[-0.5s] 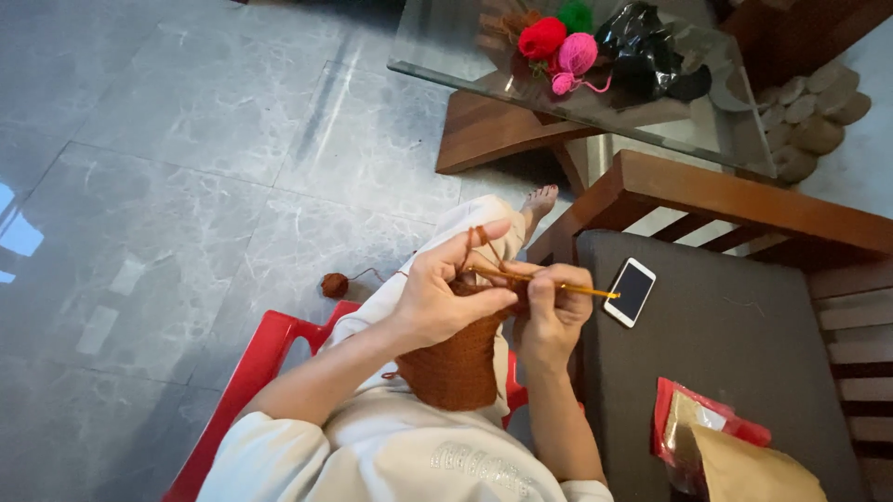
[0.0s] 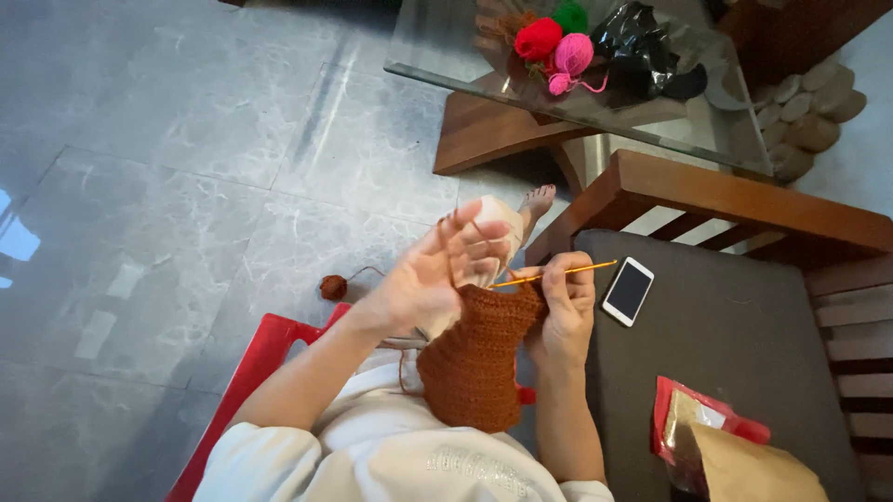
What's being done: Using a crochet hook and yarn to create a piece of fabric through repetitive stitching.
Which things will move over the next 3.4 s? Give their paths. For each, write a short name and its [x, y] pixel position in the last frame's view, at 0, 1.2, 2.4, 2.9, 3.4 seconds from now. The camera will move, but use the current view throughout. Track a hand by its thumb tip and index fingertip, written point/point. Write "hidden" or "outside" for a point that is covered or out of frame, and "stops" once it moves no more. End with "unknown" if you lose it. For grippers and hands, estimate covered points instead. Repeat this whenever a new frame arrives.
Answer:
golden crochet hook: [554, 273] [564, 280] [563, 290] [516, 315] [548, 292]
rust-brown crocheted fabric: [472, 356] [449, 350] [438, 349] [452, 342] [434, 330]
left hand: [465, 319]/[474, 213] [494, 306]/[489, 210] [474, 303]/[489, 243] [497, 274]/[470, 186] [485, 281]/[482, 209]
right hand: [554, 267]/[555, 273] [578, 275]/[573, 278] [561, 284]/[562, 292] [501, 300]/[506, 302] [541, 287]/[548, 290]

